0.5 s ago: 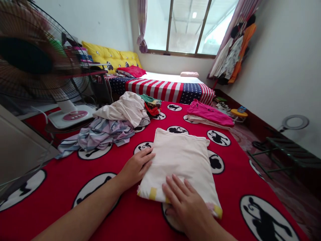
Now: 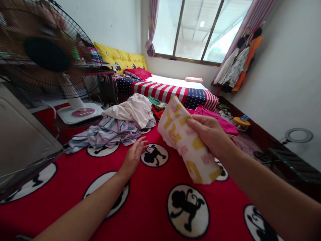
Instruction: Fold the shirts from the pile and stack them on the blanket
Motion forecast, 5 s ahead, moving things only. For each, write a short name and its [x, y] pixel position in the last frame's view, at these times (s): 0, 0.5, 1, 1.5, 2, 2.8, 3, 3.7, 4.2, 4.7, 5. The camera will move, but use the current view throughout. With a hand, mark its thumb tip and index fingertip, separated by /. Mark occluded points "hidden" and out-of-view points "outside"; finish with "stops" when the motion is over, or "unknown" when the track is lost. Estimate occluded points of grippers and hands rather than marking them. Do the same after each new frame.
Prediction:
white shirt with yellow lettering: [187, 141] [191, 154] [195, 163] [195, 163] [195, 163] [196, 164] [194, 162] [198, 154] [210, 103] [213, 120] [214, 120]
left hand: [144, 142]/[146, 138] [137, 139]/[141, 137] [193, 149]/[201, 147] [195, 151]/[190, 140] [196, 152]/[190, 141] [219, 144]/[216, 139] [204, 147]/[203, 138] [162, 132]/[164, 132] [162, 134]/[164, 133] stops

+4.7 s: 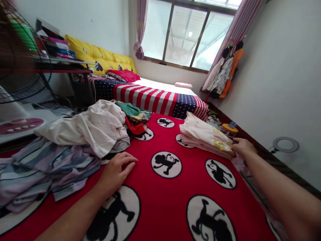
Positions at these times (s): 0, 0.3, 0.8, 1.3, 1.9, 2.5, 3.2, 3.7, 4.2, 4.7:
white T-shirt with teal print: [93, 126] [93, 126] [93, 126] [93, 123] [101, 161] [121, 159] hidden hidden [182, 236] [173, 205]
left hand: [135, 161]/[139, 162] [135, 162]/[139, 162] [131, 161]/[137, 160] [86, 144]/[90, 133] outside [112, 156]/[120, 147] outside outside/[196, 214] [131, 188]/[138, 186] [131, 187]/[138, 184]
right hand: [229, 135]/[229, 131] [210, 131]/[211, 127] [157, 199]/[155, 180] [151, 219]/[148, 201] [171, 205]/[170, 184] [158, 218]/[165, 184] outside unknown

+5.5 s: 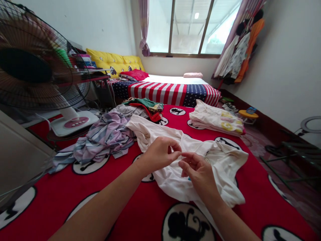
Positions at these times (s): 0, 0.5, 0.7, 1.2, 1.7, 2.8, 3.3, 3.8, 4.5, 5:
white T-shirt with teal print: [191, 151] [191, 151] [191, 151] [186, 161] [174, 163] [175, 148] [181, 145] [185, 142] [183, 142] [180, 183]
left hand: [179, 153]/[181, 155] [180, 154]/[182, 155] [192, 177]/[192, 172] [193, 198]/[200, 194] [154, 138]/[151, 137] [151, 123]/[155, 124] unknown
right hand: [179, 160]/[181, 154] [210, 145]/[210, 150] [250, 144]/[282, 134] [219, 154]/[224, 147] [230, 147]/[230, 145] [222, 143]/[213, 136] unknown

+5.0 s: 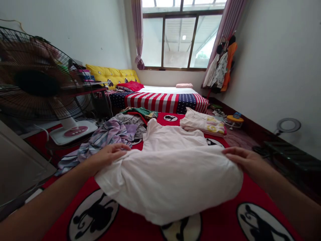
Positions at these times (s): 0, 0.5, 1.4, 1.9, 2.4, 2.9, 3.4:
white T-shirt with teal print: [172, 171] [173, 177] [175, 173] [168, 177] [169, 177] [183, 176] [181, 170]
left hand: [129, 153]/[131, 151] [134, 170]/[139, 154] [157, 139]/[156, 133] [154, 140]/[155, 134] [153, 139]/[155, 134] [155, 139]/[155, 134] [136, 128]/[135, 127]
right hand: [225, 153]/[225, 153] [217, 183]/[219, 162] [189, 140]/[190, 140] [181, 155]/[181, 154] [186, 148]/[187, 150] [231, 138]/[232, 137] [197, 144]/[197, 141]

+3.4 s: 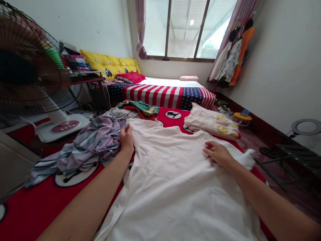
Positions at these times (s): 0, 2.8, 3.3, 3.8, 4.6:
white T-shirt with teal print: [183, 177] [178, 190] [182, 184] [184, 175] [180, 178]
left hand: [131, 127]/[130, 125] outside/[78, 230] [173, 160]/[171, 145] [171, 158]/[167, 144] [170, 156]/[162, 142]

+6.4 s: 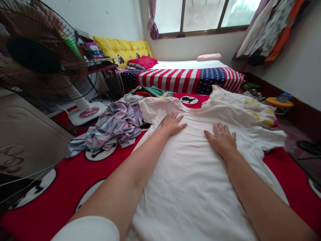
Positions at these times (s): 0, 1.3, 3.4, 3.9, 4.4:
white T-shirt with teal print: [196, 164] [186, 161] [208, 180] [219, 178] [219, 174]
left hand: [187, 124]/[183, 116] [149, 112]/[144, 108] [142, 226]/[154, 194] outside outside
right hand: [207, 130]/[215, 123] [190, 139]/[190, 131] [201, 104]/[204, 96] [210, 128]/[210, 120] [189, 223]/[181, 226]

